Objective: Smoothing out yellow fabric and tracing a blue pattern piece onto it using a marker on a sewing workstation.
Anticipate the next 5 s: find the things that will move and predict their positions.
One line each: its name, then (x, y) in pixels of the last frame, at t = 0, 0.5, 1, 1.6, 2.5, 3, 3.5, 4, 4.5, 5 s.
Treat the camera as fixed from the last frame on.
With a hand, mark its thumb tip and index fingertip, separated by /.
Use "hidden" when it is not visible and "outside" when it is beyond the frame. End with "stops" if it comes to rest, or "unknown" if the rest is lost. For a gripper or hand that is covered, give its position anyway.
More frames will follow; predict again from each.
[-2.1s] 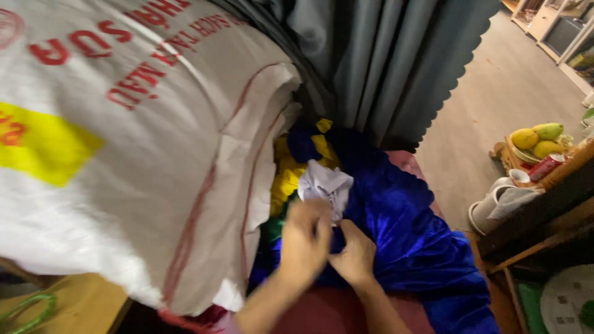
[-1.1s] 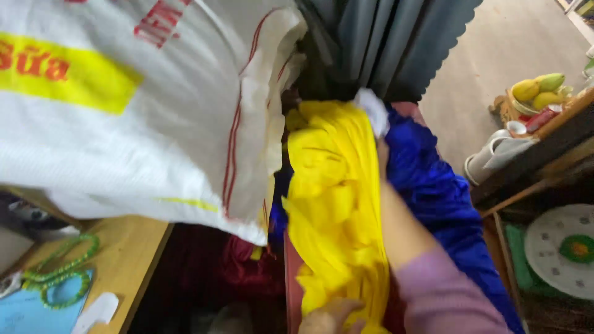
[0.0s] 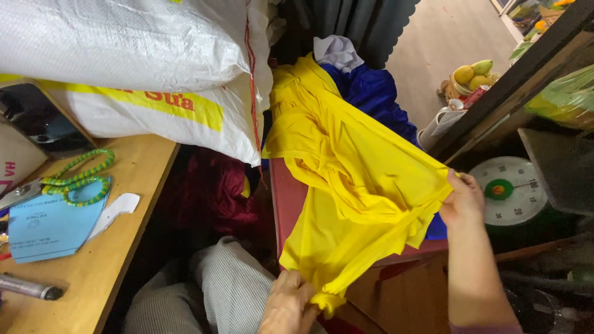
yellow fabric: (348, 176) (350, 132) (338, 162) (325, 165) (332, 165) (335, 150) (335, 162) (336, 168) (336, 166) (337, 160)
left hand: (315, 307)/(317, 295) (272, 199)/(269, 187) (307, 261)/(315, 258) (326, 295)/(328, 291) (311, 176)/(312, 165) (284, 143)/(280, 126) (285, 220)/(269, 214) (287, 256)/(274, 235) (304, 251)/(304, 237) (304, 290)/(335, 269)
right hand: (451, 170)/(459, 176) (478, 92)/(486, 98) (446, 161)/(452, 157) (369, 149)/(371, 141) (393, 174)/(398, 159) (428, 86)/(429, 73) (383, 195)/(394, 183) (431, 166)/(433, 166) (419, 182)/(424, 174) (364, 181)/(369, 163)

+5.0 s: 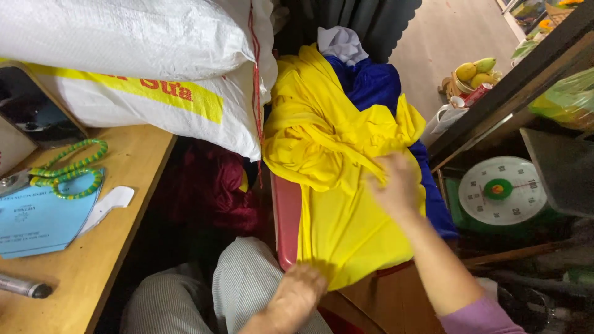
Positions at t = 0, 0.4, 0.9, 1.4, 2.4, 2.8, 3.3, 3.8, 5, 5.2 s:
left hand: (302, 291)/(334, 270) (315, 318)/(315, 321) (302, 275)/(308, 266) (272, 196)/(272, 200) (261, 172)/(269, 161) (264, 191)/(270, 169) (316, 262)/(323, 252) (314, 280)/(318, 279) (291, 221)/(283, 209) (298, 257)/(285, 227)
right hand: (366, 179)/(371, 161) (339, 105)/(338, 94) (382, 175)/(389, 161) (421, 170)/(424, 170) (401, 168)/(401, 168) (410, 163)/(413, 158) (418, 257)/(426, 256) (462, 260)/(465, 252) (428, 198)/(431, 196) (405, 236)/(410, 232)

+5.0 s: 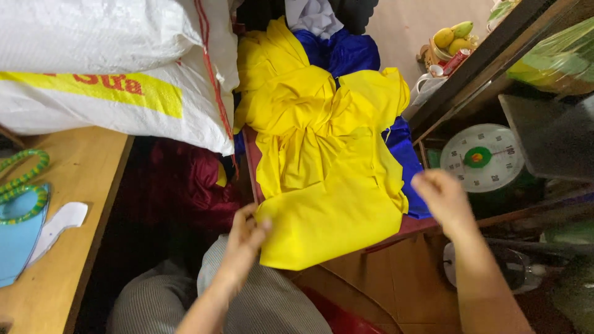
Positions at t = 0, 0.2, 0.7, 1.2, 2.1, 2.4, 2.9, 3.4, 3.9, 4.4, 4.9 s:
yellow fabric: (320, 144) (318, 143) (318, 138) (341, 77) (321, 145) (319, 144) (319, 139) (318, 128) (316, 131) (317, 144) (306, 130)
left hand: (271, 220)/(261, 205) (282, 255)/(266, 224) (270, 227)/(271, 213) (241, 86)/(264, 62) (268, 260)/(268, 239) (265, 263)/(265, 236) (275, 184)/(274, 175) (285, 139)/(279, 133) (256, 211)/(248, 208) (262, 248)/(261, 259) (279, 208)/(272, 199)
right hand: (413, 180)/(415, 177) (391, 220)/(395, 215) (417, 197)/(420, 203) (454, 47)/(460, 47) (387, 203)/(382, 180) (325, 163)/(328, 162) (367, 137)/(368, 134) (344, 131)/(350, 122) (379, 186)/(385, 181) (399, 216)/(405, 216) (336, 157)/(334, 153)

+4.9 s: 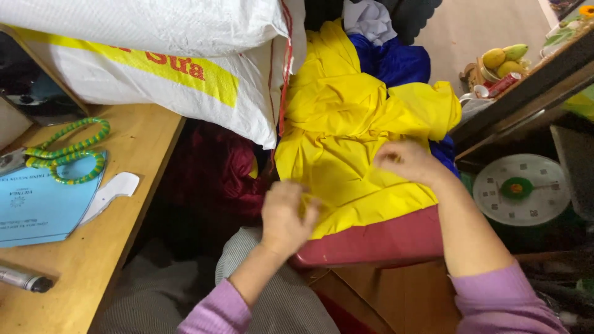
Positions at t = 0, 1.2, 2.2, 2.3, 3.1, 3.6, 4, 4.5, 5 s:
yellow fabric: (353, 135) (358, 132) (367, 134) (368, 134) (365, 133) (365, 129) (365, 127) (368, 126) (372, 123)
left hand: (316, 208)/(310, 199) (299, 157)/(300, 143) (296, 215)/(291, 217) (297, 215)/(292, 217) (290, 246)/(281, 250) (344, 195)/(344, 183) (359, 200)/(354, 173) (374, 193)/(365, 167) (328, 182)/(324, 157)
right hand: (378, 166)/(376, 162) (381, 129)/(382, 130) (427, 218)/(434, 219) (429, 217)/(436, 218) (431, 220)/(434, 219) (424, 162)/(433, 156) (431, 152)/(441, 153) (471, 141)/(475, 147) (470, 174)/(461, 168)

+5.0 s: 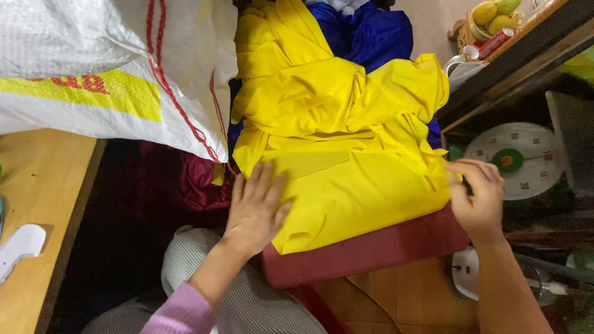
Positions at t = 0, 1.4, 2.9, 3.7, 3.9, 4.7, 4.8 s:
blue paper pattern piece: hidden hidden outside outside (88, 244) (351, 190) (350, 191)
left hand: (293, 203)/(288, 170) (326, 224)/(336, 201) outside outside outside (291, 248)/(292, 243) (290, 248)/(291, 244)
right hand: (459, 178)/(449, 170) (347, 211)/(338, 183) (277, 263)/(272, 246) (243, 305)/(235, 297) (251, 319)/(230, 301) (376, 202)/(388, 178) (374, 203)/(381, 186)

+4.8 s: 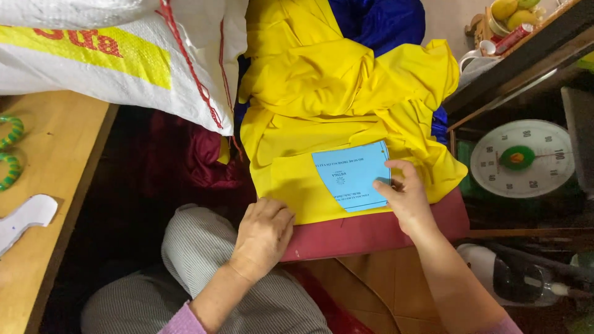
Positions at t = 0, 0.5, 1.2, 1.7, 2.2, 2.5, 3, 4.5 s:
blue paper pattern piece: (354, 176) (343, 185) (332, 185) (322, 177) (319, 181) (318, 181) (315, 180) (313, 182)
left hand: (290, 220)/(292, 217) (288, 218)/(290, 218) (278, 220)/(280, 215) (263, 149)/(247, 143) (248, 155)/(243, 150) (269, 183)/(268, 181) (284, 203)/(294, 191) (291, 208)/(295, 196)
right hand: (376, 183)/(384, 168) (368, 196)/(365, 190) (356, 196)/(353, 193) (353, 191)/(349, 183) (346, 195)/(342, 189) (345, 195)/(341, 190) (345, 194)/(340, 189) (341, 196)/(349, 175)

